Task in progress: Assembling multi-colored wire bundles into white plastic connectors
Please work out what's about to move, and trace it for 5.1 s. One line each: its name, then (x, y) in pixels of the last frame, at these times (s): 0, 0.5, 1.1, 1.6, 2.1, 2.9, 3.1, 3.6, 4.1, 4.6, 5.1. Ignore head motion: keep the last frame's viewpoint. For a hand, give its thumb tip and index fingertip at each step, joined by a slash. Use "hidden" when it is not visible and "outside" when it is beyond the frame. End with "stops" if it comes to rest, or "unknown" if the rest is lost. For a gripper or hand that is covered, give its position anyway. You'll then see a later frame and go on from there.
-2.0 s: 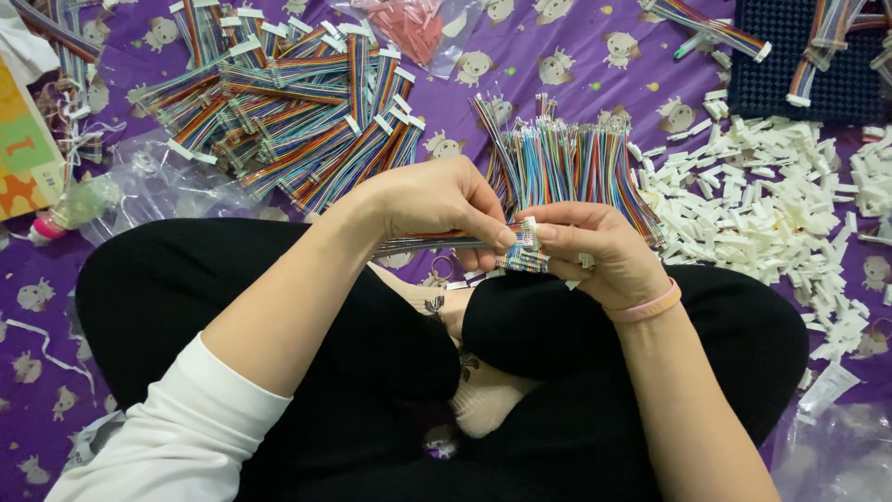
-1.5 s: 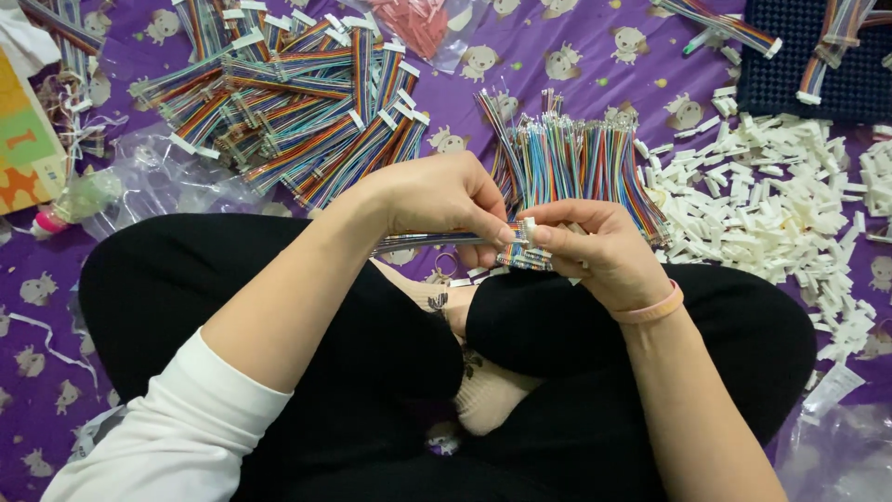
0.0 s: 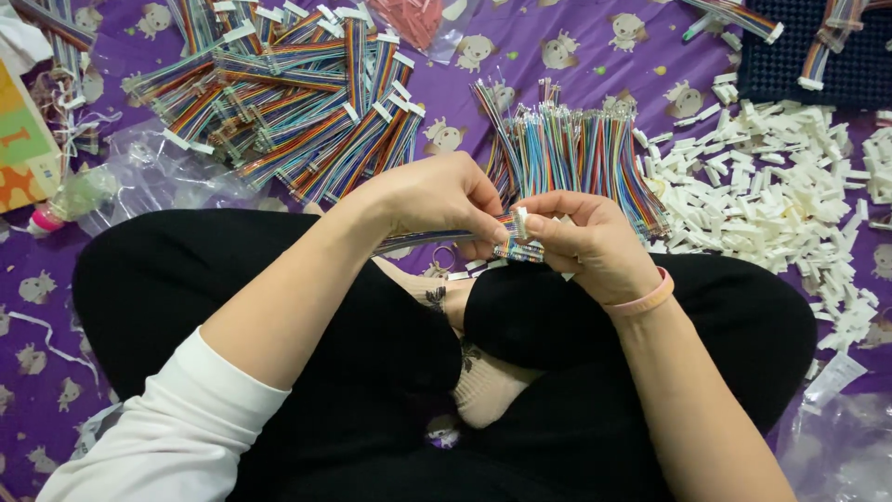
rainbow wire bundle: (439, 236) (440, 234) (446, 229) (447, 222) (457, 206) (325, 161) stops
rainbow wire bundle: hidden hidden hidden hidden hidden hidden hidden (546, 114) (489, 129) (486, 174) (488, 249)
white plastic connector: (521, 223) (523, 221) (523, 210) (522, 212) (531, 197) (369, 116) stops
left hand: (506, 240)/(504, 238) (507, 237)/(503, 238) (512, 223)/(511, 238) (505, 219)/(499, 236) (505, 195)/(502, 211) (481, 185)/(470, 171) (497, 207)/(484, 195) (545, 188)/(550, 203) (515, 104)/(522, 118) (509, 98)/(521, 109) (546, 213)/(550, 214)
right hand: (526, 224)/(519, 210) (528, 225)/(522, 212) (520, 212)/(521, 200) (516, 217)/(520, 205) (527, 197)/(529, 190) (522, 220)/(559, 231) (540, 220)/(558, 232) (553, 197)/(548, 195) (520, 216)/(525, 219) (504, 234)/(516, 253) (561, 170)/(541, 183)

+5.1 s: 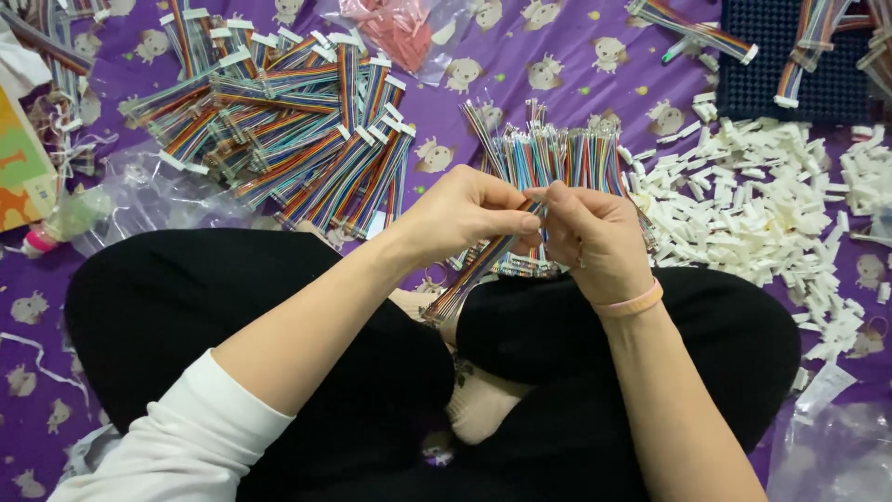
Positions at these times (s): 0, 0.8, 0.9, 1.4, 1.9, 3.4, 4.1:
rainbow wire bundle: (482, 261) (483, 261) (481, 260) (480, 260) (481, 243) (445, 250) (443, 248)
handful of white plastic connectors: hidden hidden hidden hidden (574, 243) (570, 261) (568, 249)
left hand: (537, 225)/(542, 226) (537, 226)/(541, 225) (536, 228)/(541, 226) (534, 227)/(536, 226) (536, 212)/(536, 215) (505, 259)/(506, 259) (502, 252)/(500, 251)
right hand: (551, 183)/(533, 197) (550, 187)/(532, 206) (551, 192)/(538, 210) (544, 192)/(534, 209) (573, 174)/(539, 185) (528, 239)/(520, 228) (526, 238)/(519, 229)

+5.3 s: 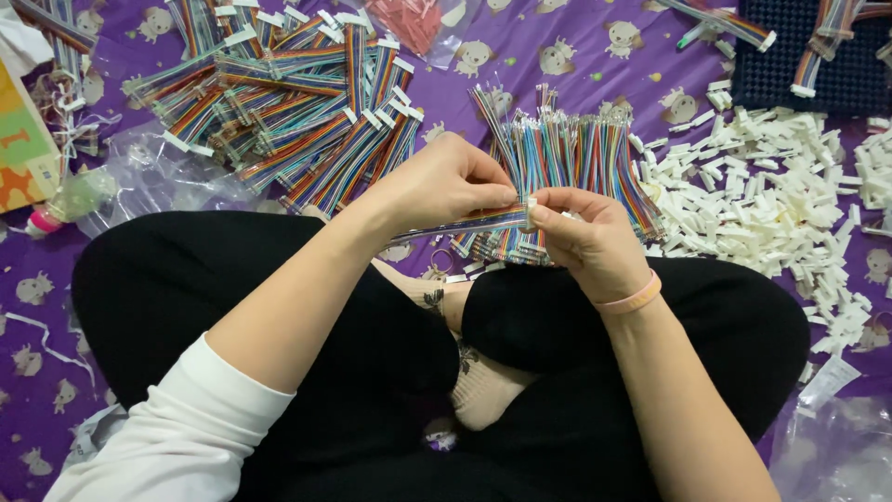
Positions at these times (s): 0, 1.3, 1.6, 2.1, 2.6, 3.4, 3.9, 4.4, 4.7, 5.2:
rainbow wire bundle: (460, 226) (456, 220) (457, 213) (456, 207) (335, 169) hidden hidden hidden hidden hidden
rainbow wire bundle: hidden hidden hidden hidden hidden (540, 165) (563, 121) (500, 145) (479, 159) (476, 254)
left hand: (509, 196)/(516, 203) (505, 209)/(498, 225) (504, 207)/(487, 223) (493, 189)/(490, 204) (520, 228)/(507, 227) (549, 189)/(572, 203) (547, 204)/(550, 219) (520, 122)/(526, 139) (475, 85)/(491, 83) (543, 225)/(546, 229)
right hand: (531, 214)/(531, 207) (525, 214)/(527, 207) (528, 204)/(529, 198) (528, 194)/(529, 192) (536, 230)/(555, 238) (551, 215)/(562, 256) (538, 214)/(523, 211) (518, 238)/(515, 246) (504, 245)/(490, 255) (554, 181)/(541, 193)

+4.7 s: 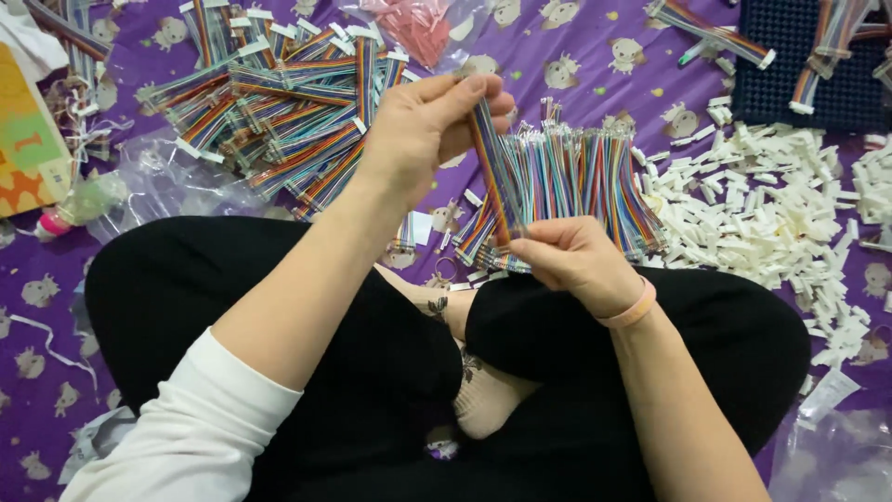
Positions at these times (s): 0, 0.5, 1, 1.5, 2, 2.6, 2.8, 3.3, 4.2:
rainbow wire bundle: (492, 160) (487, 254) (495, 251) (489, 227) (489, 252) (477, 259) (466, 257) (454, 244) (452, 243)
handful of white plastic connectors: hidden hidden hidden (571, 226) (568, 246) (581, 258) (582, 259) (594, 260) (590, 264)
left hand: (491, 87)/(506, 86) (554, 226)/(556, 230) (554, 216)/(558, 219) (551, 197)/(554, 203) (553, 238)/(557, 239) (544, 262)/(546, 263) (528, 265)/(528, 266) (520, 252)/(518, 257) (514, 253)/(509, 256)
right hand: (514, 245)/(499, 255) (564, 183)/(550, 195) (568, 184)/(550, 187) (575, 203)/(550, 184) (541, 207)/(534, 201) (546, 219)/(539, 210) (538, 233)/(531, 208) (548, 240)/(532, 218) (537, 248)/(526, 224)

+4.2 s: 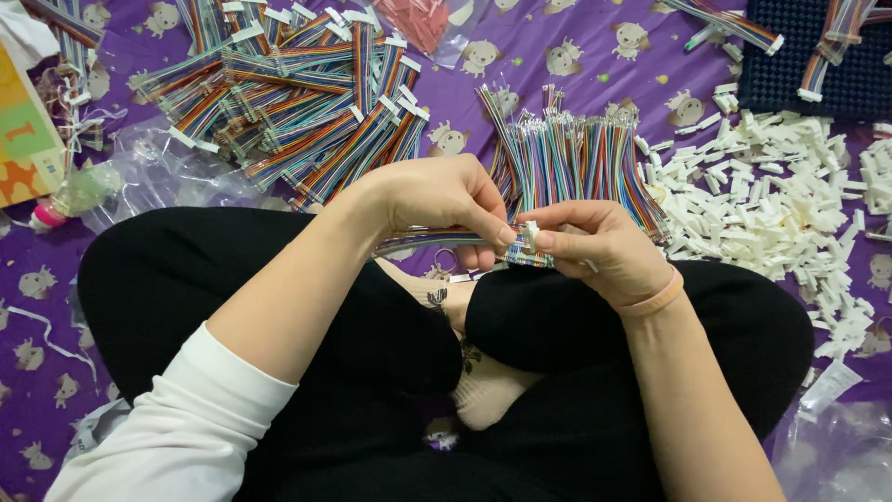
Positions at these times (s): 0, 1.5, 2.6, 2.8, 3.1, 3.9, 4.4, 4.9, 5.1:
rainbow wire bundle: (446, 238) (445, 239) (443, 239) (443, 243) (442, 241) (450, 230) (458, 225) (464, 223) (459, 232)
white plastic connector: (531, 234) (532, 238) (524, 226) (522, 219) (519, 224) (528, 216) stops
handful of white plastic connectors: (587, 259) (583, 257) (575, 248) (565, 227) (563, 228) (570, 236) stops
left hand: (509, 248)/(504, 252) (509, 250)/(508, 252) (506, 242)/(505, 243) (509, 237)/(506, 239) (506, 236)/(507, 241) (511, 225)/(513, 237) (506, 206)/(510, 218) (505, 200)/(508, 211) (512, 199)/(516, 214)
right hand: (533, 243)/(522, 218) (536, 242)/(521, 222) (525, 233)/(519, 213) (521, 225)/(519, 207) (518, 230)/(517, 211) (525, 223)/(524, 208) stops

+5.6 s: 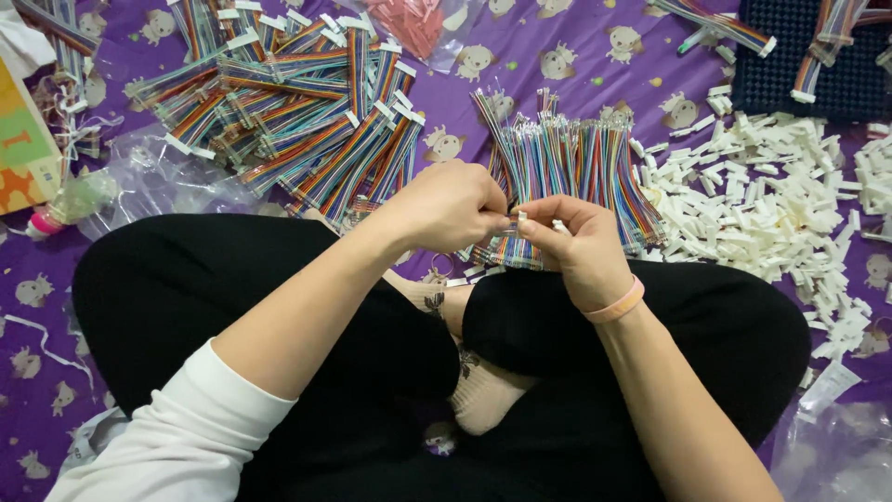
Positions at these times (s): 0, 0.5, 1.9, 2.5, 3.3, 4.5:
rainbow wire bundle: (449, 230) (439, 214) (336, 134) stops
rainbow wire bundle: hidden hidden (537, 189) (543, 130) (526, 135) (491, 252)
white plastic connector: (523, 222) (526, 206) (378, 82) stops
left hand: (505, 215)/(500, 229) (508, 206)/(504, 219) (536, 237)/(528, 244) (541, 187)/(537, 194) (542, 146)/(544, 158) (548, 214)/(550, 222)
right hand: (517, 223)/(520, 211) (522, 208)/(523, 196) (546, 229)/(545, 254) (539, 209)/(526, 231) (514, 225)/(523, 256) (559, 181)/(545, 186)

